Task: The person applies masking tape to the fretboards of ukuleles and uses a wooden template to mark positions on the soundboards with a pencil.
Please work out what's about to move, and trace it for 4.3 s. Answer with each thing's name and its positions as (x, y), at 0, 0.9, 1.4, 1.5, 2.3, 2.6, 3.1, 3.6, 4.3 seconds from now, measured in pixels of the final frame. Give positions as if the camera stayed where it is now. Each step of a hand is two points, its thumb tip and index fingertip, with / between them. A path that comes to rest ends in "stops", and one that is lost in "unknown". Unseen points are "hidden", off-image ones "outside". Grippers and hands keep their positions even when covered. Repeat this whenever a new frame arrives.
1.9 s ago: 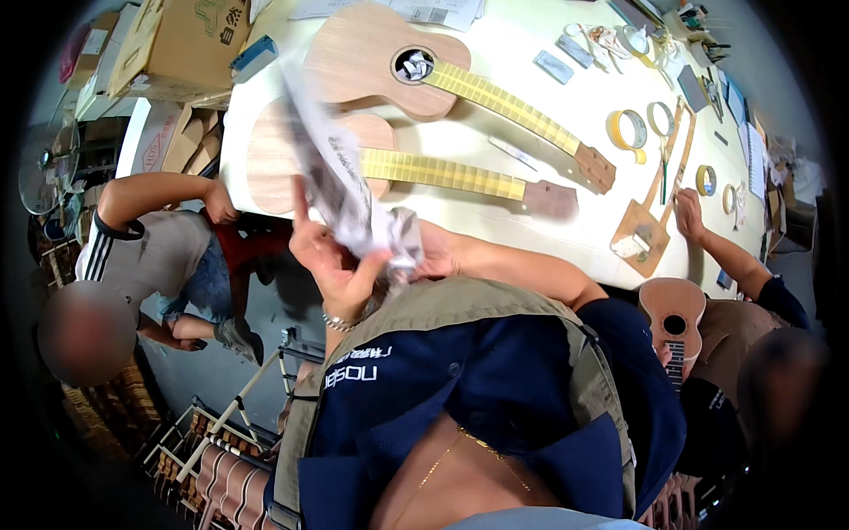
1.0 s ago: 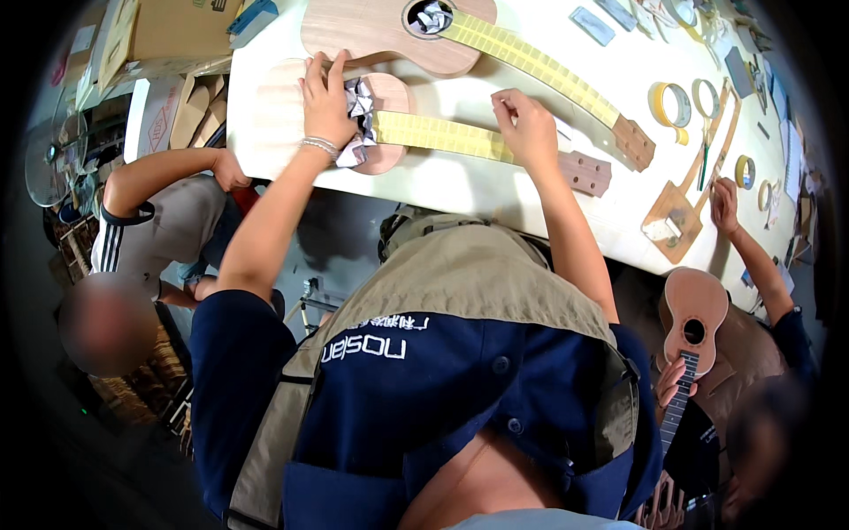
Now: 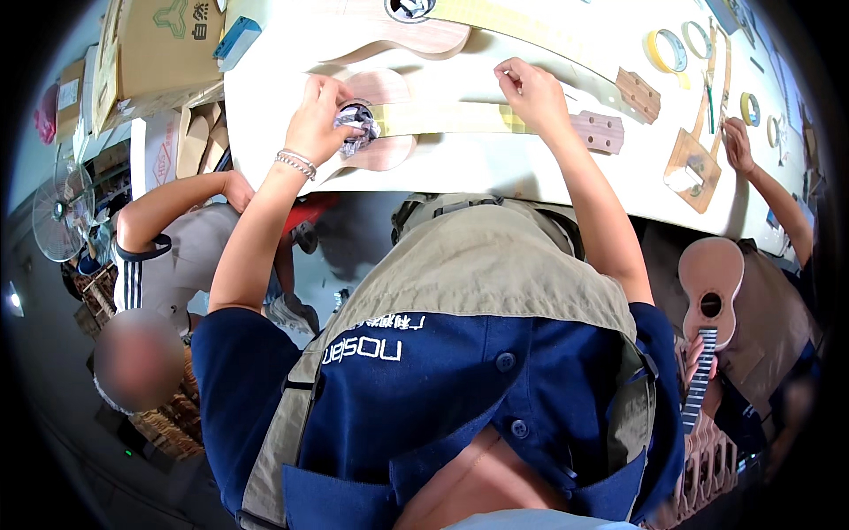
crumpled printed paper: (356, 125) (353, 118) (362, 121) (364, 122) (361, 111) (412, 155) hidden hidden hidden
ukulele with yellow-taped fretboard: (409, 118) (409, 118) (409, 118) (409, 118) (422, 115) (502, 122) (374, 17) (321, 167) (383, 396)
ukulele with yellow-taped fretboard: (464, 9) (464, 9) (464, 9) (464, 9) (486, 0) outside (346, 72) (272, 294) (417, 396)
left hand: (350, 129)/(351, 84) (356, 141)/(360, 128) (356, 132)/(363, 119) (354, 136)/(366, 111) (559, 44)/(548, 29) unknown
right hand: (501, 74)/(503, 70) (504, 74)/(501, 70) (502, 72)/(502, 69) (501, 71)/(502, 68) (520, 104)/(500, 96) (682, 96)/(675, 67) unknown

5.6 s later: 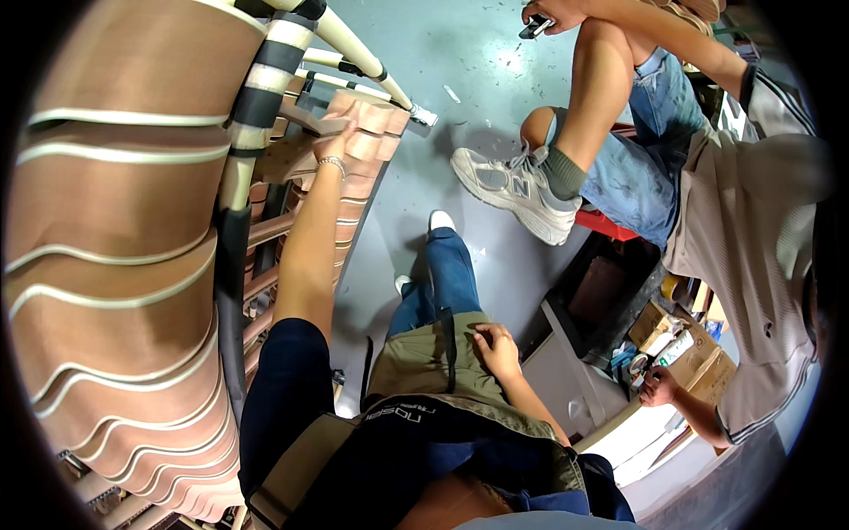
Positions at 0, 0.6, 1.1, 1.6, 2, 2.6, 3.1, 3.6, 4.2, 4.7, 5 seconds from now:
ukulele with yellow-taped fretboard: (318, 132) (350, 114) (350, 114) hidden hidden hidden hidden hidden hidden hidden hidden
white-edged ukulele with dark fretboard: hidden hidden (45, 374) (45, 374) (39, 162) outside (444, 485) outside (520, 523) (538, 508) (545, 500)
white-edged ukulele with dark fretboard: hidden hidden hidden hidden hidden hidden (479, 456) outside (604, 470) stops
blade with white handle: (554, 496) (554, 496) (554, 496) (554, 496) (554, 496) (554, 496) (554, 496) (554, 496) (554, 496) (554, 496) (578, 475)
left hand: (355, 123)/(339, 116) (316, 105)/(311, 111) (411, 316)/(409, 293) (291, 465)/(272, 451) (308, 466)/(298, 452) (272, 483)/(271, 478) (467, 523)/(471, 516) outside (636, 490)/(632, 485) (579, 465)/(583, 467) (572, 458)/(578, 454)
right hand: (477, 335)/(481, 329) (490, 333)/(492, 328) (423, 277)/(426, 269) (171, 495)/(158, 478) unknown

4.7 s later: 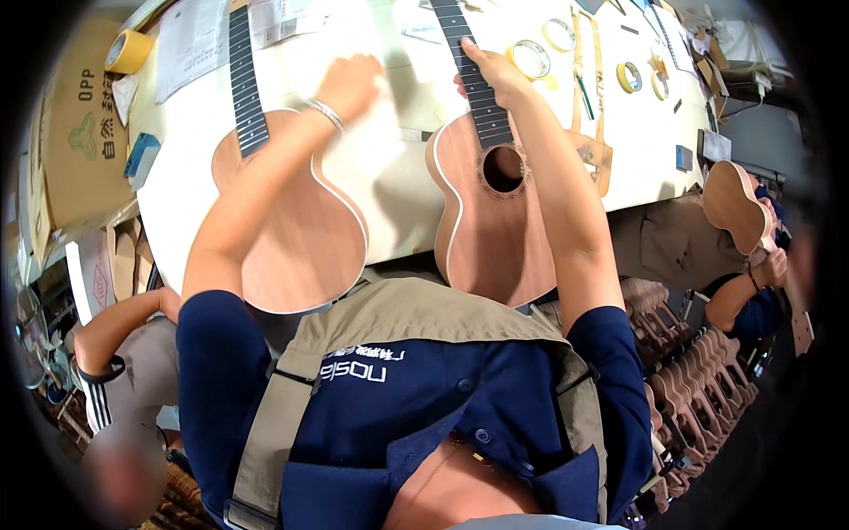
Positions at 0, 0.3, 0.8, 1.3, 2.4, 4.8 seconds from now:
white-edged ukulele with dark fretboard: (491, 122) (465, 105) (452, 92) stops
wooden template: (589, 113) (589, 113) (589, 113) (597, 128) (396, 172) (490, 172)
green pencil: (585, 98) (585, 98) (590, 134) (592, 165) (472, 236) (551, 171)
blade with white handle: (411, 135) (356, 88) (337, 69) stops
left hand: (359, 81)/(355, 67) (362, 109)/(348, 106) (392, 117)/(360, 99) (410, 176)/(383, 158) (35, 204)/(44, 187) (485, 267)/(467, 218)
right hand: (460, 39)/(456, 63) (429, 26)/(422, 52) (573, 80)/(578, 72) (575, 164)/(585, 137) (447, 207)/(467, 179) (514, 161)/(509, 146)

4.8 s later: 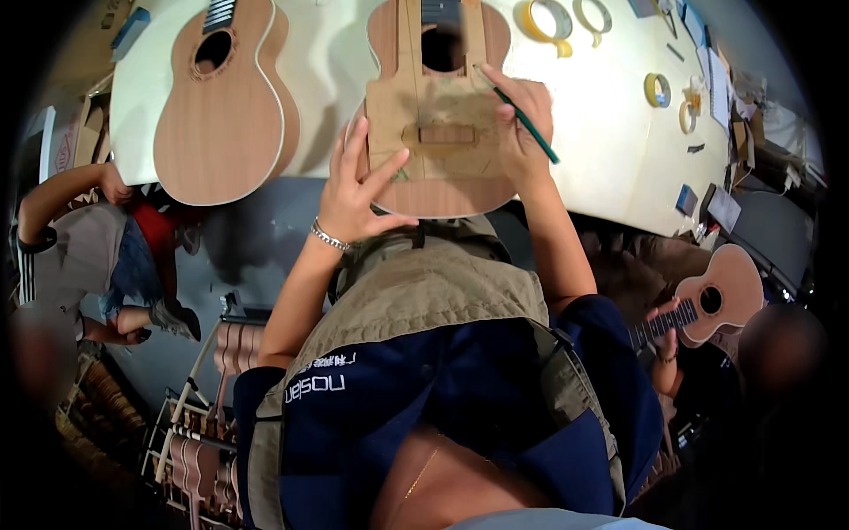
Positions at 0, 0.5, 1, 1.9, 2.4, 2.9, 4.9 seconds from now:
wooden template: (438, 86) (439, 95) (439, 71) (211, 32) (193, 93) (214, 91) (601, 116)
green pencil: (523, 119) (510, 139) (532, 116) (290, 58) (309, 132) (303, 109) (605, 115)
left hand: (417, 219)/(409, 153) (418, 220)/(408, 156) (362, 216)/(346, 131) (234, 209)/(183, 142) (235, 209)/(208, 150) (236, 210)/(211, 151) unknown
right hand: (485, 104)/(484, 83) (472, 134)/(471, 129) (518, 99)/(531, 113) (243, 74)/(241, 29) (233, 120)/(228, 103) (239, 119)/(245, 123) unknown

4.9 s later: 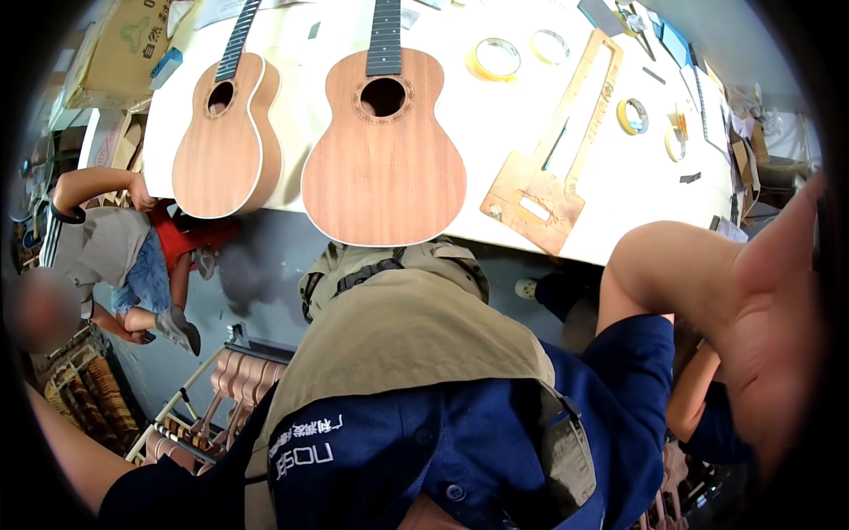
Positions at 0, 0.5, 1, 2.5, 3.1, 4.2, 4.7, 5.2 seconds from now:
white masking tape roll: (549, 46) (549, 46) (555, 47) (485, 183) (485, 180) (422, 269) (294, 120) (211, 151)
blade with white handle: (312, 37) (312, 37) (312, 37) (312, 37) (317, 36) (406, 201) (191, 132) (168, 111)

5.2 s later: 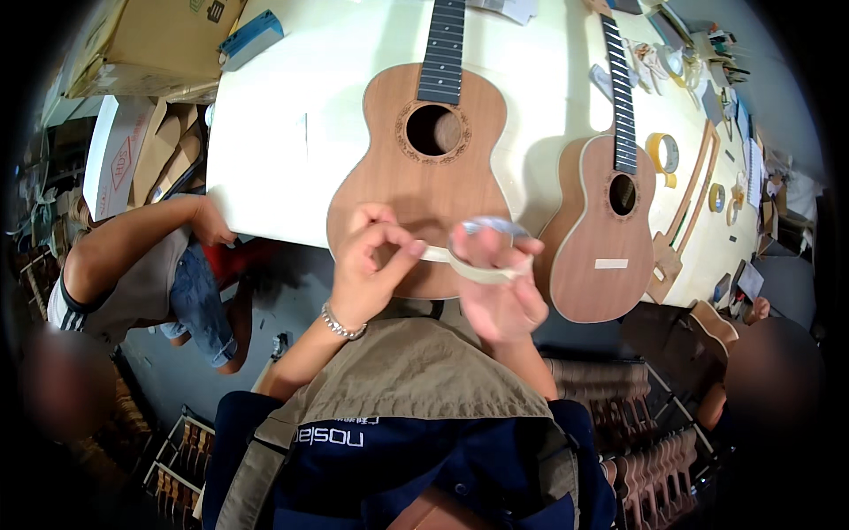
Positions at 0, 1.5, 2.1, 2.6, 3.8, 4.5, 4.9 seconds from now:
white-edged ukulele with dark fretboard: (625, 155) (625, 155) (625, 155) (625, 155) (575, 9) (558, 25) (558, 25)
white-edged ukulele with dark fretboard: (439, 85) (439, 85) (439, 85) (439, 85) (387, 180) (430, 191) (426, 188)
white masking tape roll: (491, 250) (516, 232) (507, 231) (707, 157) (698, 143) stops
blade with white handle: (308, 132) (295, 139) (459, 253) (330, 125) hidden hidden hidden
wide yellow tape roll: (662, 154) (662, 154) (662, 154) (662, 154) (662, 154) (658, 180) (591, 227)
left hand: (421, 250)/(409, 246) (296, 144)/(280, 143) (441, 231)/(431, 232) (308, 116)/(309, 121) (404, 224)/(488, 204) (530, 230)/(535, 205) (557, 227)/(554, 227)
right hand: (499, 281)/(518, 226) (480, 220)/(470, 201) (469, 221)/(466, 203) (696, 163)/(701, 159) (586, 92)/(593, 50) (660, 187)/(665, 169) (598, 248)/(610, 215)

